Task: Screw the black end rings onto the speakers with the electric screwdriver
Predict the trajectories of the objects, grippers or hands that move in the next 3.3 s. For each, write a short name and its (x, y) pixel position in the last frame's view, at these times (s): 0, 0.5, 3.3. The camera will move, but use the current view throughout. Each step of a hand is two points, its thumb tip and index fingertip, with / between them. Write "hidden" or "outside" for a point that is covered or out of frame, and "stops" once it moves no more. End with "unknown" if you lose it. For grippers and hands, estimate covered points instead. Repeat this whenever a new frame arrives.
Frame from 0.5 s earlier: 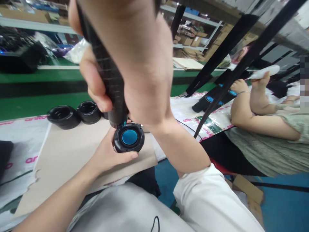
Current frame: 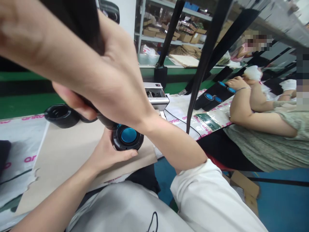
left hand: (139, 148)/(124, 127) (137, 149)/(124, 120) unknown

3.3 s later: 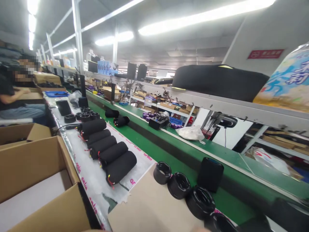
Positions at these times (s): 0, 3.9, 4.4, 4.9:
black speaker with blue end: (210, 174) (210, 174) (213, 161) (155, 217)

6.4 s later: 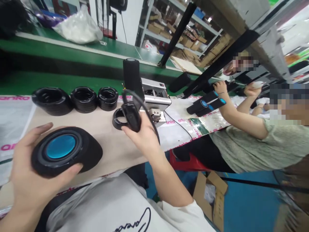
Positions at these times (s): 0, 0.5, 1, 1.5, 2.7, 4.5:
black electric screwdriver: (133, 119) (129, 116) (99, 138) (96, 128) (106, 128) (235, 86)
black speaker with blue end: (64, 153) (69, 153) (79, 151) (79, 151) (84, 150) (112, 144)
black plastic end ring: (121, 117) (117, 117) (71, 150) (72, 151) (80, 149) (111, 142)
right hand: (123, 127)/(130, 117) (119, 124)/(125, 111) (67, 179)/(92, 138) (77, 170)/(72, 125) (86, 168)/(85, 120) (238, 79)/(203, 83)

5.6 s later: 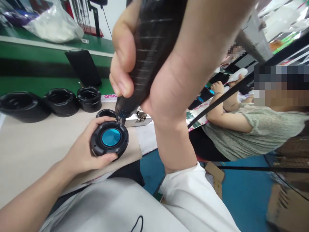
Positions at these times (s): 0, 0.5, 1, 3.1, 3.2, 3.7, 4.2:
black electric screwdriver: hidden (106, 54) (145, 59) hidden (190, 56) (174, 79) (164, 84)

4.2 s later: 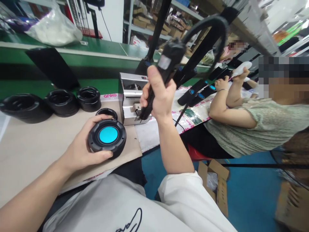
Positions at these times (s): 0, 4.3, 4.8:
black electric screwdriver: (159, 79) (145, 124) (129, 120)
black speaker with blue end: (53, 68) hidden (44, 144)
right hand: (154, 57)/(152, 78) (127, 119)/(136, 118) (111, 119)/(120, 110)

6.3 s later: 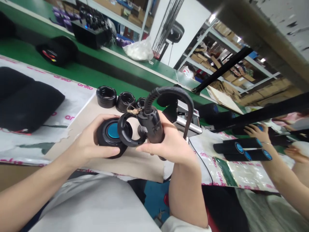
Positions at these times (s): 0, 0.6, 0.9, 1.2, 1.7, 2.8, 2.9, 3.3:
black electric screwdriver: (153, 127) (127, 127) (127, 127) (129, 128) (149, 125) (146, 131) (146, 131) (144, 132)
black speaker with blue end: (111, 134) (114, 138) (114, 140) (117, 139) (118, 137) (119, 139) stops
black plastic end ring: (131, 130) (116, 135) (117, 136) (118, 136) (124, 130) (120, 138) (120, 138) (117, 139)
left hand: (121, 149)/(118, 119) (121, 151)/(125, 132) (121, 158)/(127, 130) (120, 158)/(126, 127) (120, 161)/(127, 121) (124, 155)/(126, 121) (125, 157)/(126, 121) (125, 159)/(124, 122)
right hand: (134, 148)/(138, 111) (126, 150)/(113, 112) (128, 148)/(116, 112) (127, 151)/(116, 114) (126, 149)/(135, 113) (123, 155)/(133, 115) (123, 155)/(134, 115) (123, 155)/(131, 119)

